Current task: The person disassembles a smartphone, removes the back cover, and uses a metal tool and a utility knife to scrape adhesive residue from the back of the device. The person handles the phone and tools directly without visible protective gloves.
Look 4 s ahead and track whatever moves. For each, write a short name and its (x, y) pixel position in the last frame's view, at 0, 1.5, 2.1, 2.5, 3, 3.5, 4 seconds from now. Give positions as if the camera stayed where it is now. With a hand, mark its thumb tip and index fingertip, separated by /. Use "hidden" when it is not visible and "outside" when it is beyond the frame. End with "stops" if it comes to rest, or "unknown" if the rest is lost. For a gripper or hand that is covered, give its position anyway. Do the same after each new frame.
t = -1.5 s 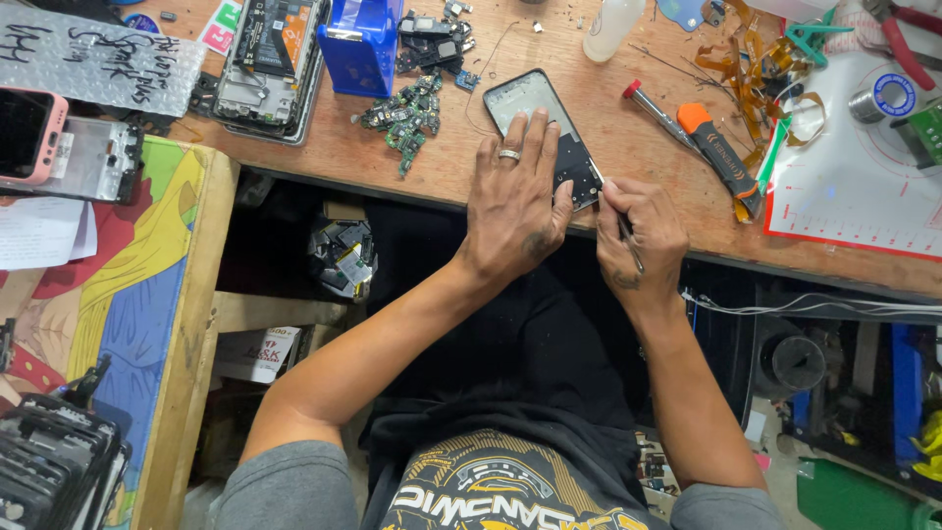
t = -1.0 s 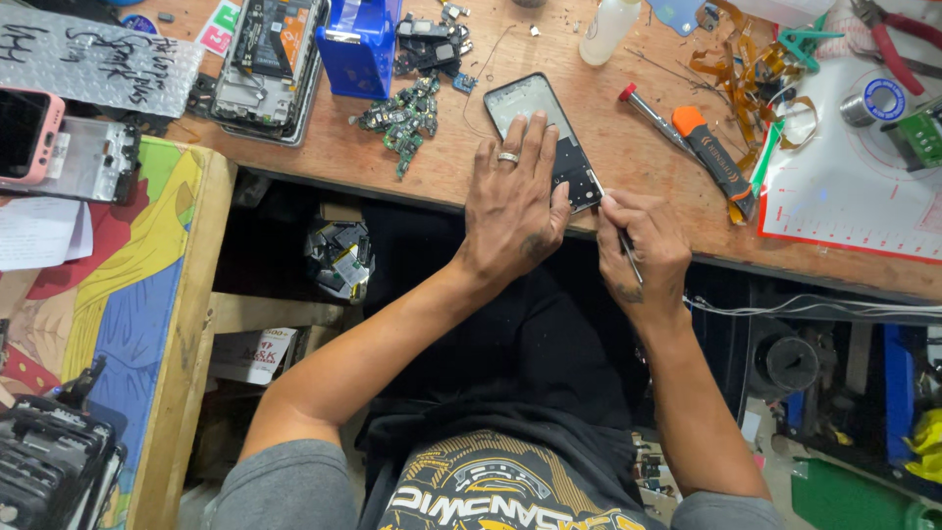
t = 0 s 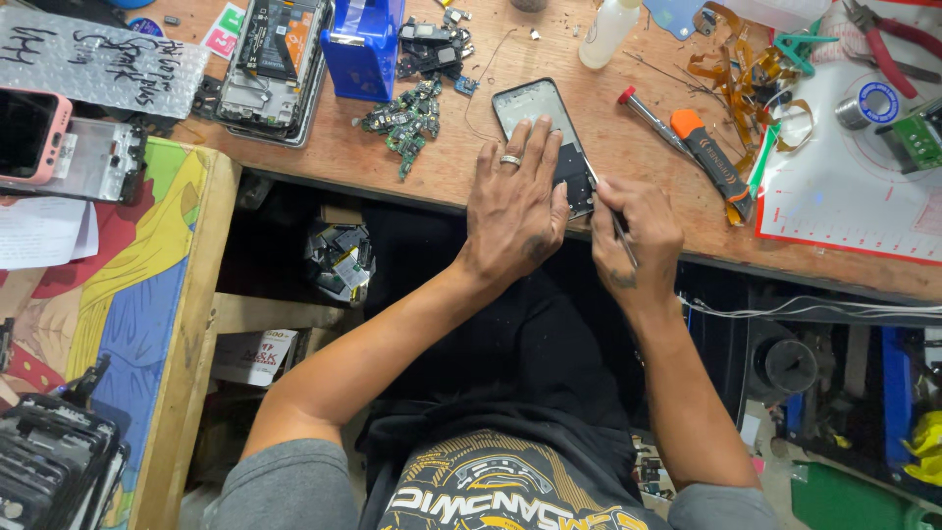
thin metal scraping tool: (612, 215) (611, 210) (628, 236) (628, 238) (617, 205) (601, 204) (615, 214)
left hand: (562, 191)/(552, 130) (569, 192)/(549, 131) (568, 193)/(544, 131) (568, 192)/(544, 131) (567, 196)/(547, 131) (559, 177)/(542, 125) (556, 170)/(539, 110)
right hand: (600, 196)/(605, 189) (595, 196)/(601, 187) (611, 208)/(616, 203) (609, 207)/(615, 203) (599, 180)/(604, 170) (587, 181)/(592, 169) (603, 187)/(605, 179)

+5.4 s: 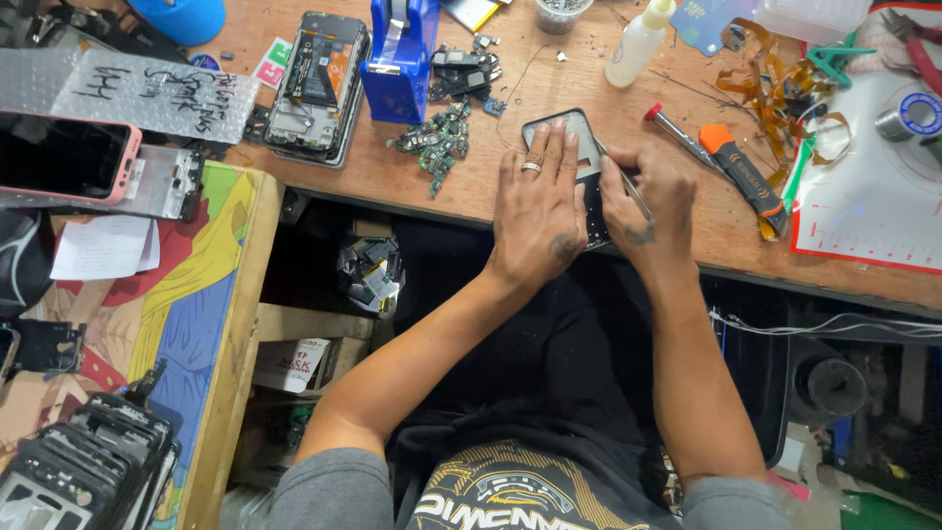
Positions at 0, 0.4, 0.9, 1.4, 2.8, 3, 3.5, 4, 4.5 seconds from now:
thin metal scraping tool: (624, 180) (618, 152) (628, 161) (624, 236) (623, 230) (628, 221) (626, 190) (619, 178) (616, 201)
right hand: (607, 158)/(612, 154) (601, 130)/(606, 129) (609, 136)/(615, 137) (610, 209)/(617, 202) (611, 214)/(614, 203) (615, 202)/(619, 194) (610, 171)/(616, 166) (605, 159)/(609, 155) (604, 185)/(605, 174)

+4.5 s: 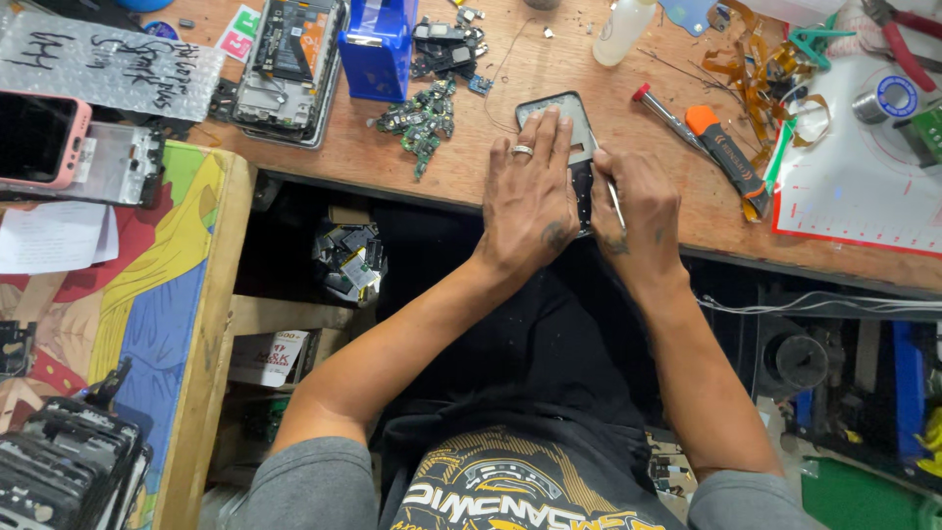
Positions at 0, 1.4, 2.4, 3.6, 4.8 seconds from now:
thin metal scraping tool: (609, 184) (623, 216) (633, 218) (643, 248) (642, 154)
left hand: (569, 182)/(561, 117) (569, 181)/(562, 115) (571, 180)/(564, 116) (567, 188)/(559, 116) (546, 184)/(570, 139)
right hand: (597, 168)/(599, 157) (609, 200)/(613, 186) (615, 198)/(623, 188) (630, 217)/(637, 212) (622, 134)/(625, 132)

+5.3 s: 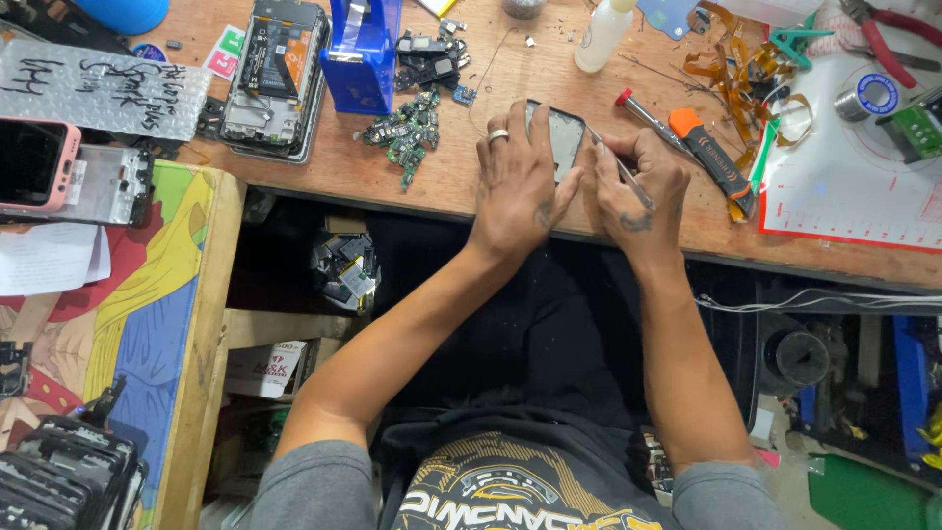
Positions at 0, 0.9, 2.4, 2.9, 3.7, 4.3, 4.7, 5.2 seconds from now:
silver and black phone frame: (536, 169) (526, 163) (536, 177) (534, 179) (533, 178) (558, 196) (572, 201) (578, 199)
thin metal scraping tool: (621, 168) (629, 143) (619, 179) (617, 193) (639, 160) (627, 179) (620, 194) (643, 152)
left hand: (579, 174)/(539, 105) (564, 176)/(538, 93) (579, 181)/(536, 116) (582, 180)/(529, 111) (569, 188)/(538, 104) (587, 190)/(537, 130) (574, 166)/(558, 134) (572, 165)/(557, 127)
right hand: (604, 144)/(607, 144) (597, 129)/(597, 124) (597, 164)/(605, 159) (600, 165)/(605, 161) (609, 147)/(612, 148) (608, 157)/(615, 157) (603, 168)/(611, 161) (614, 137)/(613, 137)

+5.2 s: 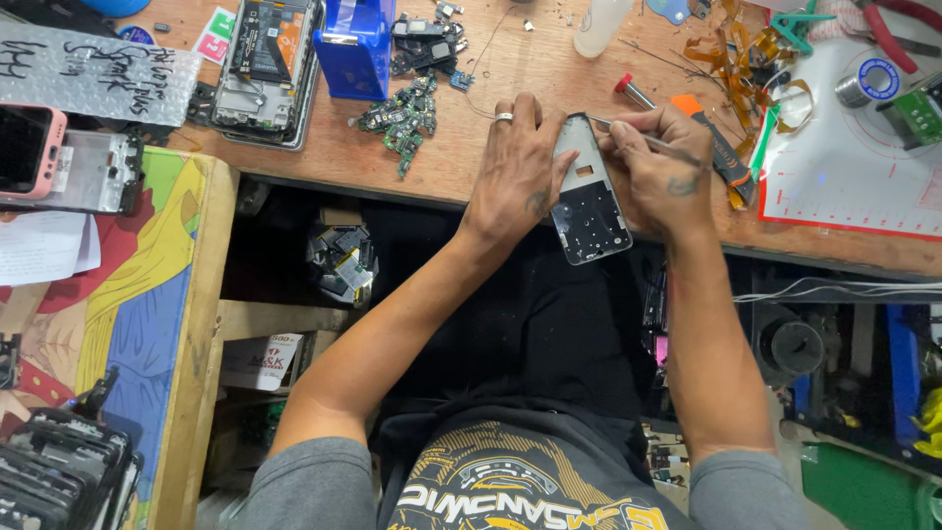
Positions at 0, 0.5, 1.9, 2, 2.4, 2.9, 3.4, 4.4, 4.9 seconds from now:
silver and black phone frame: (578, 188) (580, 188) (578, 188) (579, 188) (579, 186) (582, 192) (547, 168) (526, 161) (527, 159)
thin metal scraping tool: (645, 140) (645, 150) (646, 131) (642, 138) (637, 143) (655, 168) (656, 165) (634, 207) (628, 174)
left hand: (573, 153)/(558, 115) (570, 152)/(559, 117) (569, 151)/(559, 115) (569, 149)/(559, 114) (569, 149)/(558, 110) (561, 149)/(561, 85) (584, 189)/(557, 93) (587, 180)/(561, 106) (585, 178)/(561, 111)
right hand: (616, 125)/(615, 125) (614, 130)/(615, 131) (615, 118)/(616, 121) (611, 120)/(614, 122) (606, 119)/(613, 119) (629, 143)/(634, 149) (635, 142)/(638, 141) (623, 184)/(629, 182) (611, 149)/(616, 151)

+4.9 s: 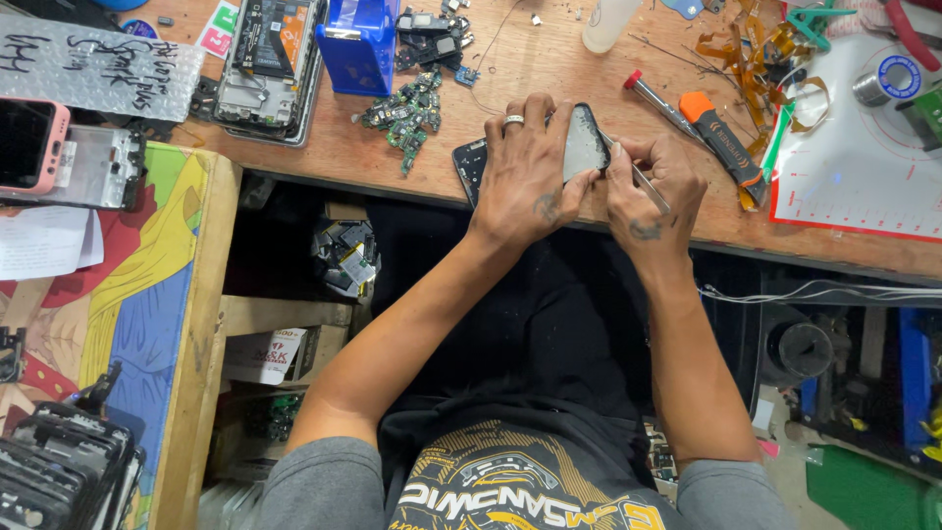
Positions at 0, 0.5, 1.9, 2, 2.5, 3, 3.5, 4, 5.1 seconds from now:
thin metal scraping tool: (636, 172) (631, 160) (640, 192) (641, 209) (628, 178) (646, 190) (633, 170) (664, 158) (645, 160)
left hand: (591, 176)/(567, 107) (590, 175)/(567, 100) (593, 175)/(566, 100) (593, 174)/(566, 103) (590, 175)/(567, 102) (590, 176)/(569, 100) (594, 175)/(571, 100) (596, 177)/(569, 97) (598, 118)/(590, 115)
right hand: (618, 146)/(624, 148) (612, 133)/(617, 137) (622, 164)/(631, 165) (626, 181)/(635, 178) (611, 157)/(621, 152) (625, 165)/(632, 161) (615, 152)/(622, 148) (637, 134)/(639, 135) (624, 141)/(633, 140)

